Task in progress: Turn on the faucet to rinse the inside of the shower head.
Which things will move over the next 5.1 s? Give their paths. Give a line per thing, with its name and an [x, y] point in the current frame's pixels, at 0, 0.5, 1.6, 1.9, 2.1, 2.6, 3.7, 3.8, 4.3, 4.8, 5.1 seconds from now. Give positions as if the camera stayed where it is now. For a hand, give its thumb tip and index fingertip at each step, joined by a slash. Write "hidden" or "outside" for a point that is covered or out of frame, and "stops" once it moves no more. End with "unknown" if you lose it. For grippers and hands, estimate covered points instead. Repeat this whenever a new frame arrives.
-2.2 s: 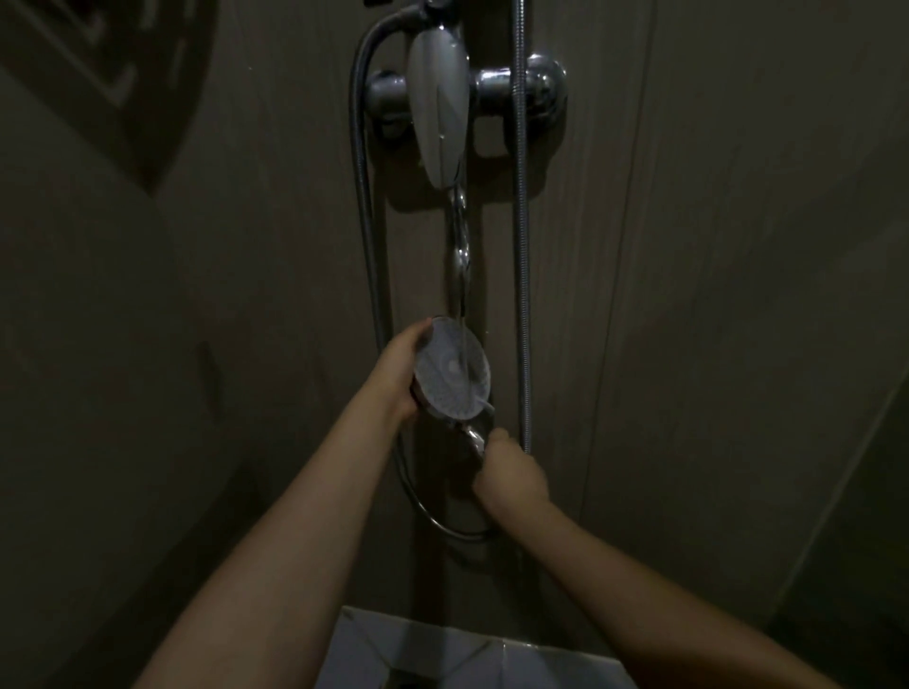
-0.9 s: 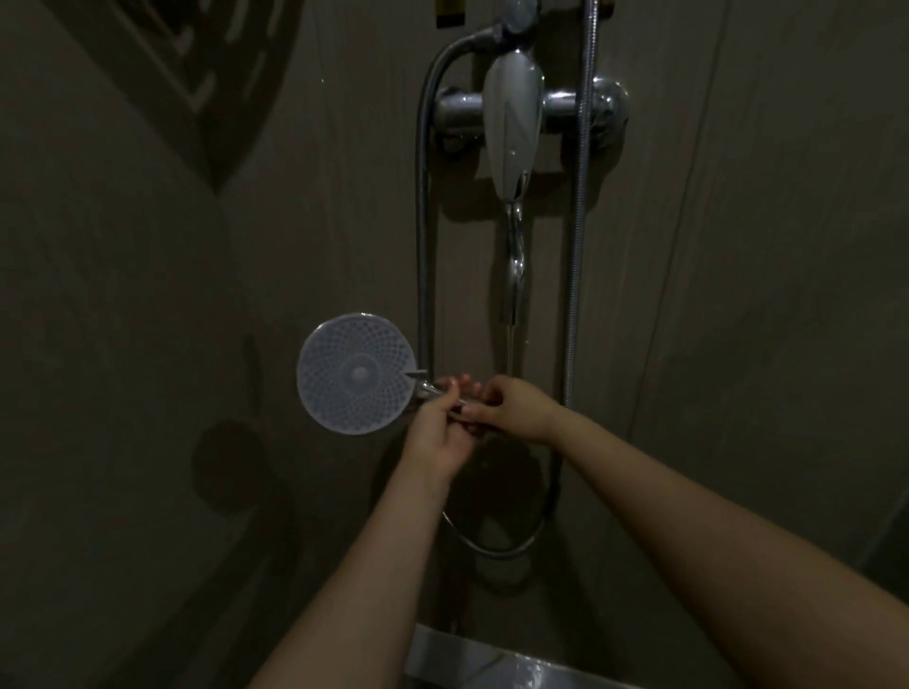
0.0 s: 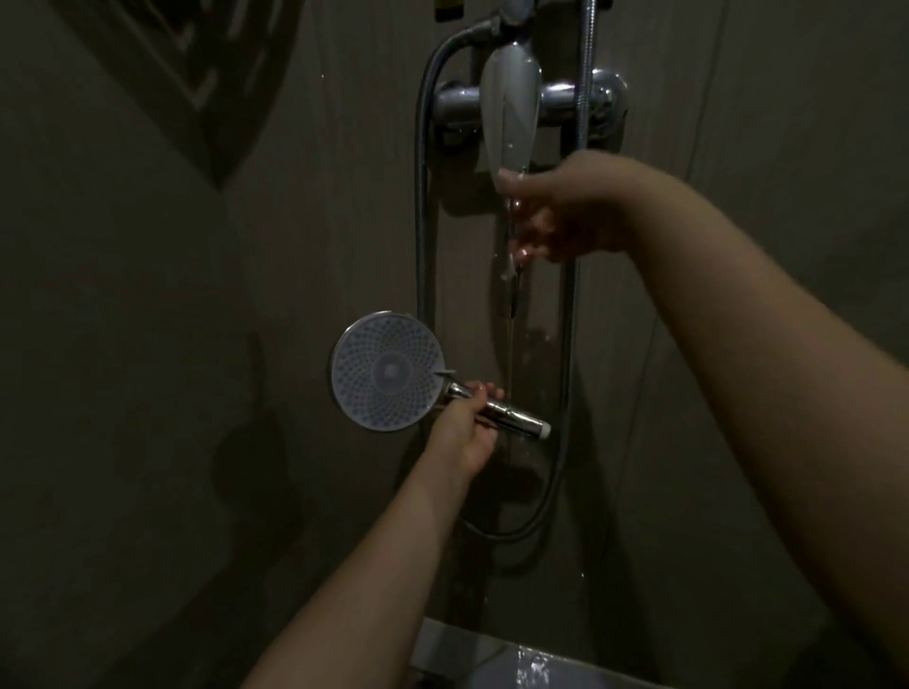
round chrome shower head: [401, 376] [418, 366] [422, 358] [420, 356] [431, 358] [399, 361] [359, 308] [340, 267] outside outside outside
flexible metal shower hose: [567, 376] [567, 376] [567, 376] [567, 376] [567, 376] [567, 376] [567, 376] [567, 376] [567, 376] [567, 376] [601, 235]
left hand: [492, 391]/[486, 386] [443, 435]/[451, 413] [434, 416]/[451, 411] [423, 416]/[438, 415] [459, 411]/[411, 386] [421, 429]/[416, 415] [389, 385]/[379, 383] [385, 349]/[376, 347] [383, 79]/[394, 33] outside outside
right hand: [493, 188]/[511, 216] [434, 300]/[438, 269] [443, 337]/[442, 322] [444, 339]/[440, 320] [443, 331]/[442, 315] [418, 345]/[402, 317] [389, 259]/[365, 240] [365, 197]/[337, 182] outside outside [559, 51]/[557, 81]

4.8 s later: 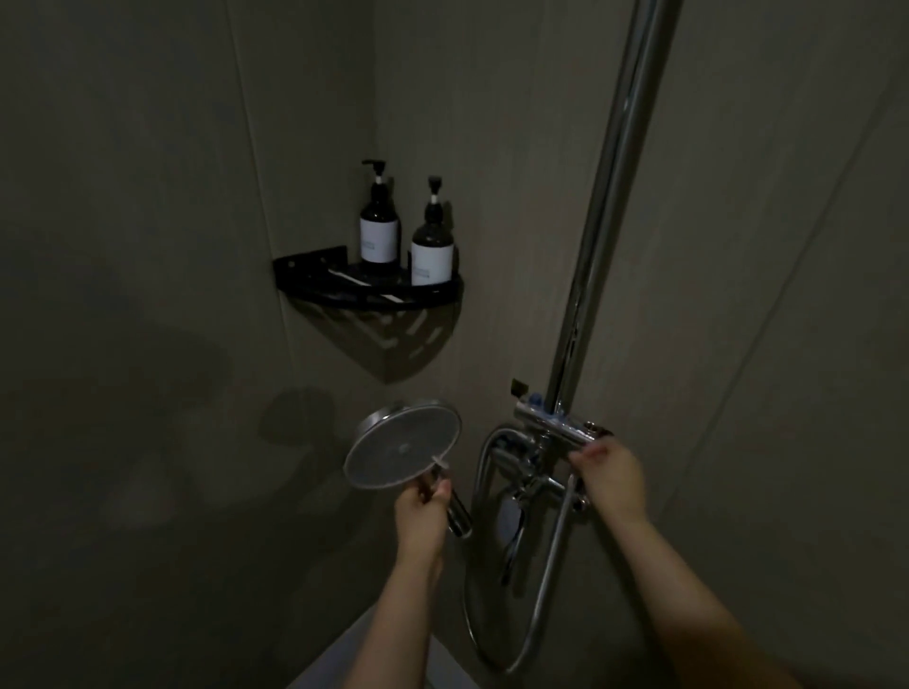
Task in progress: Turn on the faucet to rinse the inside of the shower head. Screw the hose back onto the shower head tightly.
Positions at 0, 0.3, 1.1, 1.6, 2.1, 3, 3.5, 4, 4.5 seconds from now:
round chrome shower head: [408, 452] [429, 429] [427, 351] [395, 314] [323, 320] [296, 347] [287, 352] [304, 350] [314, 351]
flexible metal shower hose: [540, 604] [540, 596] [574, 551] [565, 543] [539, 551] [527, 552] [508, 550] [524, 553] [524, 571]
left hand: [444, 482]/[445, 469] [457, 459]/[459, 451] [471, 393]/[469, 388] [445, 366]/[440, 357] [397, 358]/[397, 357] [378, 373]/[377, 372] [372, 366]/[376, 367] [387, 374]/[383, 369] [393, 373]/[394, 371]
right hand: [569, 456]/[576, 454] [562, 469]/[563, 475] [609, 399]/[618, 391] [528, 426]/[520, 411] [474, 451]/[486, 483] [467, 451]/[468, 448] [460, 442]/[463, 456] [472, 431]/[469, 468] [477, 427]/[472, 457]

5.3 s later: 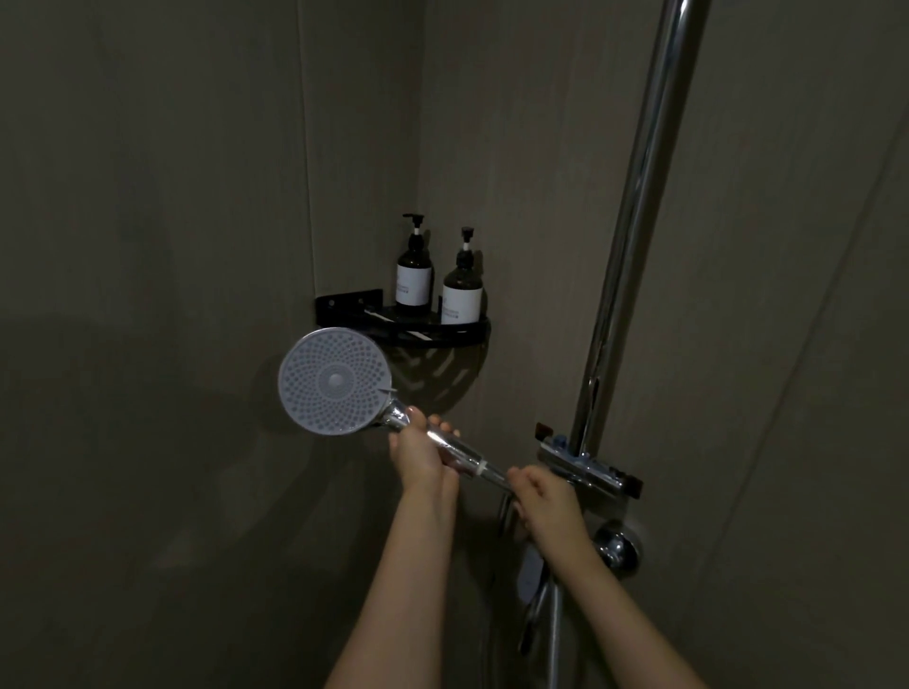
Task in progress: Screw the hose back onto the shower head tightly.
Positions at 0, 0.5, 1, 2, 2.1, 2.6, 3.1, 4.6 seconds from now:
round chrome shower head: [345, 388] [352, 388] [352, 385] [355, 384] [354, 388] [368, 389] [377, 387] [422, 388]
flexible metal shower hose: [554, 642] [549, 649] [550, 649] [543, 645] [548, 645] [554, 650] [550, 647] [532, 664]
left hand: [420, 408]/[422, 407] [427, 406]/[427, 407] [427, 405]/[427, 405] [428, 404]/[430, 405] [429, 405]/[431, 408] [439, 410]/[440, 412] [453, 415]/[448, 415] [485, 445]/[476, 443]
right hand: [505, 470]/[503, 491] [507, 468]/[509, 479] [487, 501]/[505, 470] [492, 501]/[506, 467] [510, 469]/[509, 477] [509, 464]/[508, 481] [505, 471]/[504, 494] [493, 529]/[485, 529]

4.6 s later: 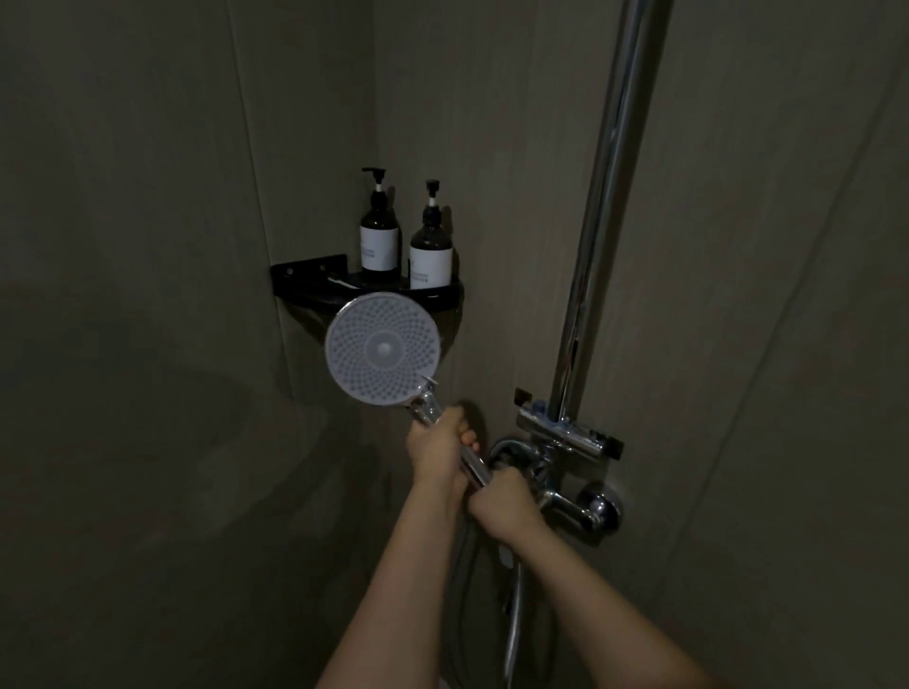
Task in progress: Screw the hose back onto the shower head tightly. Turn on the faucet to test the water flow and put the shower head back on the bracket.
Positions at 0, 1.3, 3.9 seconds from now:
round chrome shower head: [389, 359] [424, 419] [425, 428]
flexible metal shower hose: [514, 632] [448, 628] [452, 687]
left hand: [460, 415]/[450, 414] [455, 471]/[449, 473] [460, 481]/[454, 490]
right hand: [471, 501]/[463, 501] [522, 463]/[526, 492] [551, 496]/[545, 494]

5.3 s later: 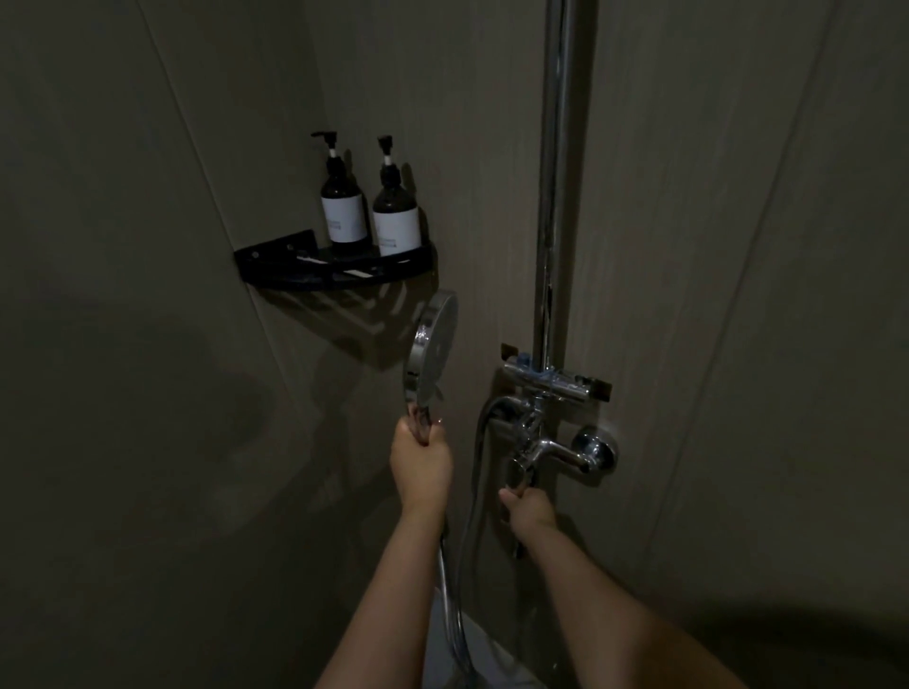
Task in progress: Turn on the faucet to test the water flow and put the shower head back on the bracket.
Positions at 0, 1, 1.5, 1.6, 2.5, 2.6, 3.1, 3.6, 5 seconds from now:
round chrome shower head: [429, 361] [443, 366] [445, 369] [443, 369] [436, 364] [432, 366] [413, 367] [421, 367] [473, 351]
left hand: [435, 422]/[435, 416] [443, 421]/[439, 423] [444, 426]/[438, 429] [442, 425]/[436, 429] [423, 433]/[418, 434] [421, 433]/[417, 432] [405, 435]/[399, 434] [412, 434]/[404, 432] [463, 417]/[463, 404]
right hand: [500, 494]/[504, 500] [505, 493]/[510, 499] [505, 493]/[510, 499] [504, 493]/[510, 498] [496, 501]/[499, 509] [512, 499]/[511, 509] [530, 358]/[490, 362] [473, 447]/[463, 468] [434, 446]/[421, 451]

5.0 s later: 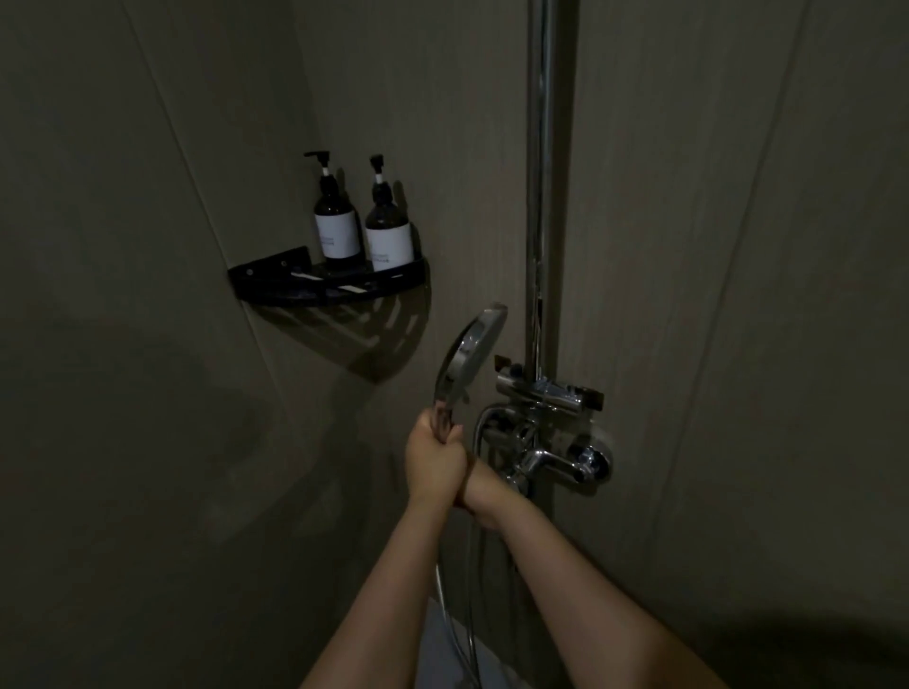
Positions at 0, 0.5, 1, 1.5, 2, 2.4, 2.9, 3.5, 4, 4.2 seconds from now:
round chrome shower head: [466, 362] [469, 345] [434, 349] [527, 280] [583, 245] [616, 222] [597, 209] [583, 212] [595, 224] [589, 254]
flexible metal shower hose: [452, 632] [464, 605] [502, 597] [548, 566] [591, 545] [577, 532] [577, 522] [571, 529] [563, 528] [568, 535]
left hand: [456, 429]/[457, 416] [463, 412]/[459, 402] [461, 406]/[464, 398] [540, 344]/[544, 333] [589, 308]/[583, 295] [608, 287]/[606, 268] [596, 279]/[593, 259] [586, 282]/[591, 266] [588, 294]/[595, 279] [586, 316]/[587, 304]
right hand: [429, 458]/[416, 463] [429, 461]/[419, 453] [454, 469]/[456, 451] [535, 444]/[528, 426] [581, 435]/[599, 428] [580, 419]/[595, 409] [588, 405]/[586, 403] [566, 345]/[566, 318] [570, 355]/[568, 322] [563, 376]/[560, 337]

